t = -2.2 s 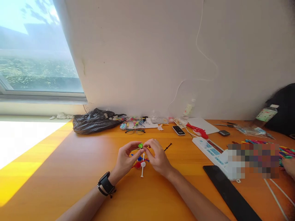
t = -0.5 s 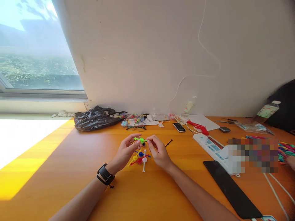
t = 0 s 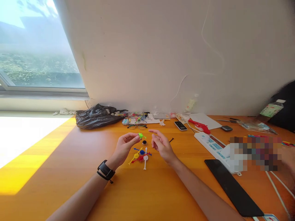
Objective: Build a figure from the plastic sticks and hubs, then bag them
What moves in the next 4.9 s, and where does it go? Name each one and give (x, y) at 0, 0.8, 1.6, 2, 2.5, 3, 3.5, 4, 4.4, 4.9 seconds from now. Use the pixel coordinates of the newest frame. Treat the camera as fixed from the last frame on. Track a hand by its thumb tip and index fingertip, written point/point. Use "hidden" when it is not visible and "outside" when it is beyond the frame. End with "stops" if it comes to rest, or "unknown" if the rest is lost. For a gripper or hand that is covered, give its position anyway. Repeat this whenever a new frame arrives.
green plastic stick with hub: (141, 136) (134, 131) (132, 145) (135, 147) (138, 150) stops
black plastic stick: (170, 142) (170, 142) (170, 142) (170, 142) (166, 145) (161, 141) (162, 140) (162, 138) (161, 136) (160, 135)
black round hub: (144, 142) (144, 142) (144, 142) (144, 142) (144, 142) (144, 142) (145, 143) (137, 146) (139, 147) (141, 148)
left hand: (141, 137)/(140, 137) (132, 133)/(131, 132) (127, 131)/(128, 131) (138, 140)/(137, 140) (137, 139)/(138, 142) (148, 153)/(148, 144) (145, 145)/(148, 147) (136, 139)/(137, 137) (141, 145)/(142, 146) (141, 147)/(143, 150)
right hand: (152, 135)/(149, 131) (163, 128)/(158, 146) (161, 128)/(156, 146) (156, 131)/(154, 140) (167, 140)/(164, 141) (163, 141)/(159, 141) (164, 140)/(164, 142) (164, 139)/(164, 140) (163, 137)/(161, 137) (162, 136)/(159, 136)

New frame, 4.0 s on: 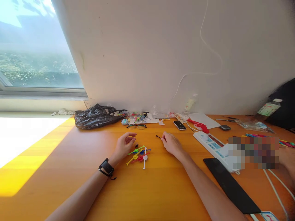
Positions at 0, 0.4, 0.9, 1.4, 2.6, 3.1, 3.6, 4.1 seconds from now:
black plastic stick: (161, 138) (160, 136) (159, 135) (159, 131) (149, 131) (142, 140) (142, 144) (141, 141)
black round hub: (137, 146) (138, 147) (140, 148) (142, 147) (138, 136) (141, 139) (142, 143) (141, 143)
left hand: (136, 139)/(137, 136) (140, 145)/(141, 145) (141, 147)/(142, 149) (143, 146)/(144, 144) (139, 139)/(138, 135) (143, 144)/(142, 139) (145, 146)/(145, 144) (143, 145)/(144, 143)
right hand: (163, 138)/(163, 140) (162, 137)/(160, 137) (161, 136)/(158, 136) (161, 132)/(162, 138) (153, 136)/(149, 135) (147, 143)/(145, 144) (147, 146)/(145, 146) (164, 160)/(161, 143)

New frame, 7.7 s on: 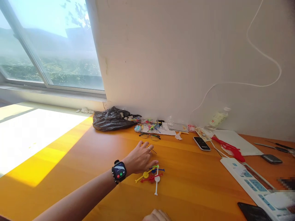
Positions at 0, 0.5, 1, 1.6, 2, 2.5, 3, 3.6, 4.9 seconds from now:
black plastic stick: (153, 152) hidden hidden hidden hidden (151, 157) (151, 157) (153, 165) (160, 157)
black round hub: hidden hidden hidden hidden hidden (151, 157) (151, 157) (153, 165) (158, 157)
blue plastic stick with hub: (154, 171) (154, 171) (154, 171) (154, 171) (154, 171) (154, 171) (154, 171) hidden (161, 163)
white plastic stick with hub: (157, 179) (157, 179) (157, 179) (157, 179) (157, 179) (157, 179) (157, 179) (157, 175) (161, 170)
yellow plastic stick with hub: (146, 175) (146, 175) (146, 175) (146, 175) (146, 175) (146, 175) (146, 175) (143, 174) (153, 169)
red plastic stick with hub: (151, 179) (151, 179) (151, 179) (151, 179) (151, 179) (151, 179) (151, 179) (149, 174) (157, 166)
left hand: (157, 163)/(149, 161) (153, 156)/(155, 156) (155, 157)/(157, 158) (168, 152)/(167, 153) (162, 153)/(156, 152) (138, 140)/(140, 133) (147, 148)/(146, 150) (157, 159)/(155, 166) (164, 172)/(163, 159)

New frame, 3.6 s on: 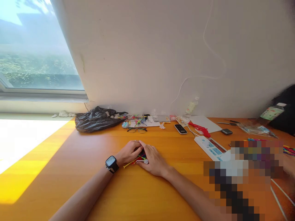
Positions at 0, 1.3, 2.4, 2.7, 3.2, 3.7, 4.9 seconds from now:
green plastic stick with hub: (141, 158) (144, 150) (130, 147) stops
black plastic stick: (142, 153) (147, 145) hidden hidden hidden hidden hidden
black round hub: (142, 153) (145, 146) hidden hidden hidden hidden hidden
white plastic stick with hub: (146, 161) (149, 156) (145, 153) stops
yellow plastic stick with hub: (133, 162) (141, 156) hidden hidden hidden hidden hidden
red plastic stick with hub: (139, 161) (145, 153) hidden hidden hidden (140, 152) (140, 152)
small clear plastic bag: hidden (161, 117) (161, 117) (161, 117) (160, 116) (161, 105) (140, 154)
left hand: (145, 148)/(144, 154) (151, 157)/(150, 147) (148, 153)/(152, 150) (148, 152)/(152, 149) (147, 152)/(150, 149) (147, 150)/(150, 141) (147, 150)/(144, 155)
right hand: (138, 162)/(139, 143) (153, 141)/(148, 145) (151, 122)/(152, 120) (151, 121)/(154, 121) (153, 120)/(155, 119) (165, 108)/(166, 109) (145, 136)/(145, 134)

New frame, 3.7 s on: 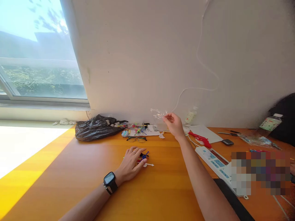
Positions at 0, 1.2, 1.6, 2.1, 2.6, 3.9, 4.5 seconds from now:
small clear plastic bag: (159, 114) (139, 163) (140, 166) (138, 165) (127, 163) (123, 171) (139, 144)
left hand: (146, 160)/(149, 151) (146, 160)/(143, 166) (147, 160)/(143, 164) (147, 161)/(143, 164) (127, 144)/(145, 147) (133, 156)/(149, 162) (138, 140)/(144, 133)
right hand: (164, 117)/(165, 118) (144, 144)/(144, 142) (146, 143)/(146, 140) (146, 154)/(147, 152) (139, 144)/(141, 147) (141, 172)/(132, 173) (146, 143)/(139, 145)

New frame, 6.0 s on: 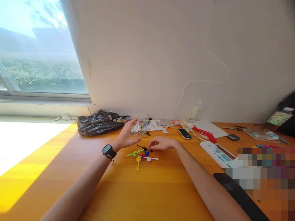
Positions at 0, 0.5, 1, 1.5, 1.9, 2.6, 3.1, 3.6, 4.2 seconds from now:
black plastic stick: (145, 149) (145, 149) (145, 149) (145, 149) (145, 149) (145, 149) (145, 149) (144, 149) (164, 111)
black round hub: (145, 149) (145, 149) (145, 149) (145, 149) (145, 149) (145, 149) (145, 149) (144, 149) (164, 111)
blue plastic stick with hub: (147, 153) (147, 153) (148, 154) (153, 142) (158, 125) (141, 134) (139, 134) (138, 135) (139, 137)
left hand: (141, 139)/(138, 120) (141, 139)/(139, 122) (142, 139)/(140, 119) (142, 138)/(138, 119) (146, 141)/(144, 119) (147, 136)/(144, 115) (145, 134)/(142, 113) (145, 135)/(143, 116) (145, 138)/(144, 120)
right hand: (151, 150)/(149, 150) (154, 154)/(152, 152) (154, 161)/(156, 159) (161, 140)/(162, 140) (168, 123)/(168, 124) (163, 123)/(160, 125) (147, 146)/(149, 146) (141, 145)/(141, 147) (171, 108)/(171, 106)

